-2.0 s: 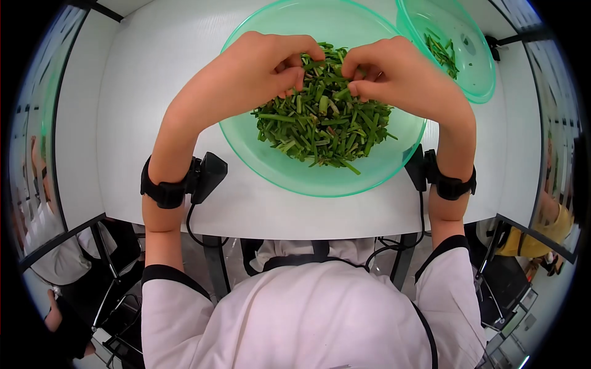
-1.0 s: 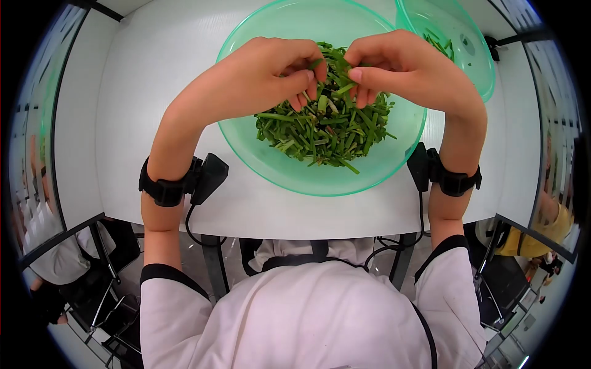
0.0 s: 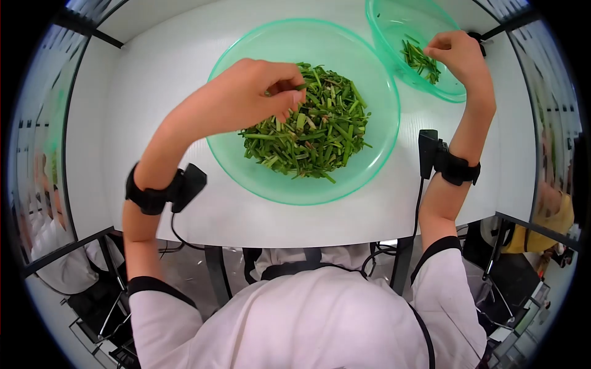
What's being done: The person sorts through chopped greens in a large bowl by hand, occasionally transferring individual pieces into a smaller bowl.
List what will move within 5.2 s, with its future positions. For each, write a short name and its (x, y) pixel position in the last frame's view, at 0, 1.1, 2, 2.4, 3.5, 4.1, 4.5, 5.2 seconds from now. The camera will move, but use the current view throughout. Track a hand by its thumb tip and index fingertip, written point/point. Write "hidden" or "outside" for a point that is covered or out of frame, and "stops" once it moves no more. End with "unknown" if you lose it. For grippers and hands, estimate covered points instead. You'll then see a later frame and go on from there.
left hand: (295, 97)/(290, 98) (409, 27)/(406, 21) (275, 137)/(299, 96) (278, 106)/(282, 90) (279, 92)/(281, 85) (275, 62)/(279, 59) (268, 74)/(280, 72) (293, 66)/(290, 64)
right hand: (426, 50)/(432, 49) (416, 41)/(424, 43) (344, 151)/(306, 105) (335, 110)/(321, 93) (343, 82)/(347, 74) (329, 85)/(324, 75) (325, 68)/(320, 64) (313, 92)/(306, 92)

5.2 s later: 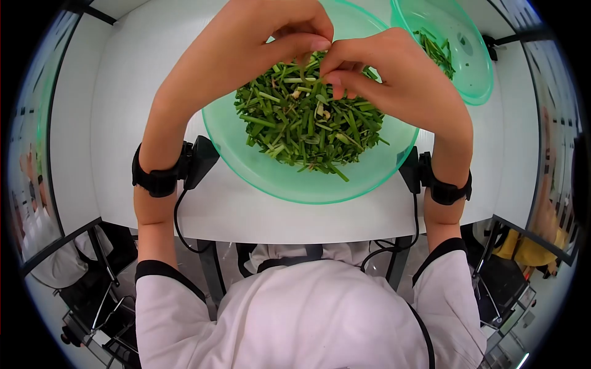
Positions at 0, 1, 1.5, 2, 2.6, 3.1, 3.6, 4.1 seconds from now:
narrow green leaf piece: hidden hidden hidden hidden (336, 78) (318, 85) (327, 87) (322, 92)
left hand: (316, 45)/(311, 43) (291, 48)/(297, 37) (260, 95)/(266, 82) (254, 121)/(255, 105) (272, 80)/(283, 71) (309, 70)/(307, 65) (297, 61)/(295, 57) (308, 75)/(306, 70)
right hand: (336, 78)/(328, 77) (337, 101)/(330, 96) (325, 110)/(327, 106) (345, 93)/(345, 85) (346, 91)/(332, 77) (331, 93)/(301, 74) (342, 89)/(312, 79) (326, 91)/(315, 79)

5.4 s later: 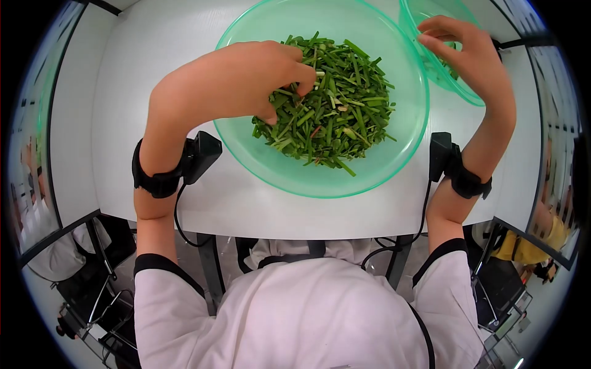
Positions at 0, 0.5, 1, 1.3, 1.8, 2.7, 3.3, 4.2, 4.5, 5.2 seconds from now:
small bunch of chopped greens: hidden hidden (285, 63) (302, 57) (324, 63) (433, 14) hidden hidden hidden hidden
long green leaf strip: hidden hidden hidden hidden hidden hidden hidden (311, 89) (308, 83) (310, 109)
left hand: (271, 113)/(293, 88) (265, 78)/(283, 71) (270, 53)/(292, 53) (280, 53)/(306, 52) (314, 53)/(333, 44) (306, 37)/(300, 35) (274, 49)/(278, 46) (284, 82)/(284, 72) (294, 75)/(301, 73) (303, 63)/(313, 73)
right hand: (423, 39)/(424, 32) (407, 43)/(410, 24) (340, 91)/(331, 80) (329, 76)/(326, 66) (347, 60)/(308, 63) (446, 19)/(435, 11) (469, 50)/(466, 37) (413, 38)/(419, 40) (340, 86)/(344, 74) (335, 103)/(330, 87)

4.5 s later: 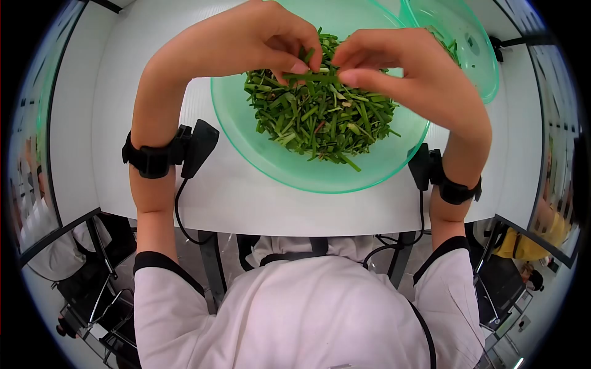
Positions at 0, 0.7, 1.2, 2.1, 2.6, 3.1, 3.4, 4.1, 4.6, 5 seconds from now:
long green leaf strip: (312, 77) (314, 105) hidden hidden hidden hidden hidden hidden hidden hidden
small bunch of green leaf pieces: (307, 57) (308, 65) (297, 57) (315, 29) hidden hidden hidden (325, 60) (318, 68) (336, 70)
left hand: (297, 70)/(305, 68) (307, 57)/(317, 68) (311, 42)/(311, 56) (326, 43)/(327, 39) (312, 86)/(311, 85) (301, 112)/(301, 100) (290, 113)/(290, 96) (306, 67)/(301, 65) (332, 56)/(328, 74) (334, 79)/(321, 89)
right hand: (344, 81)/(348, 69) (339, 98)/(334, 82) (340, 93)/(341, 91) (340, 43)/(348, 37) (350, 105)/(344, 95) (347, 122)/(344, 117) (349, 118)/(350, 110) (346, 66)/(354, 62) (347, 67)/(349, 59) (342, 74)/(352, 63)

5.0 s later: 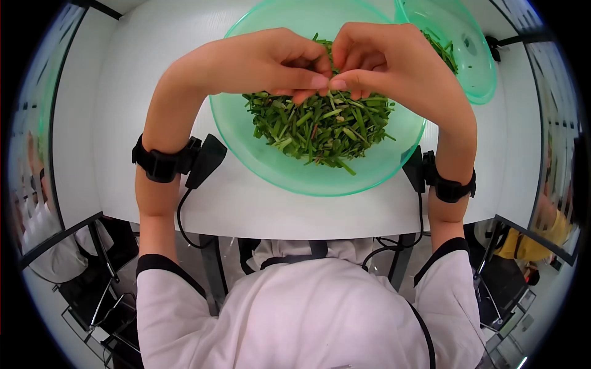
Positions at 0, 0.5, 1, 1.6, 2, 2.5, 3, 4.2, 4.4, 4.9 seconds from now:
small bunch of green leaf pieces: (330, 76) (322, 56) (446, 24) hidden hidden hidden hidden hidden hidden hidden
left hand: (327, 84)/(316, 94) (312, 54)/(316, 59) (438, 26)/(444, 24) (441, 30)/(421, 20) (312, 67)/(312, 64) (296, 110)/(322, 89) (286, 95)/(292, 86) (278, 70)/(296, 58) (282, 71)/(293, 59) (277, 84)/(287, 68)
right hand: (336, 79)/(346, 68) (346, 123)/(340, 94) (362, 138)/(361, 104) (373, 113)/(373, 83) (357, 108)/(349, 81) (366, 100)/(361, 90) (389, 113)/(380, 99) (376, 78)/(370, 67) (375, 75)/(370, 69) (382, 79)/(371, 73)

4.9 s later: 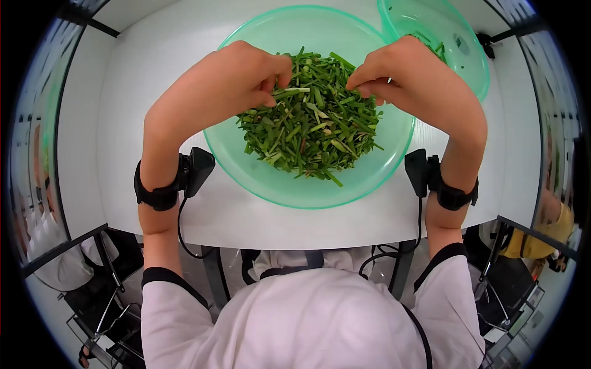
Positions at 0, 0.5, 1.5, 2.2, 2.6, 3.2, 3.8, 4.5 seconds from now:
left hand: (264, 100)/(273, 84) (279, 96)/(274, 87) (286, 87)/(283, 74) (285, 85)/(289, 77) (303, 81)/(304, 73) (303, 75)/(312, 64) (299, 78)/(303, 71) (427, 27)/(438, 27)
right hand: (366, 89)/(355, 84) (368, 93)/(353, 85) (364, 93)/(355, 89) (359, 87)/(349, 84) (365, 73)/(351, 69) (450, 45)/(447, 27) (423, 62)/(423, 44) (454, 64)/(451, 49)

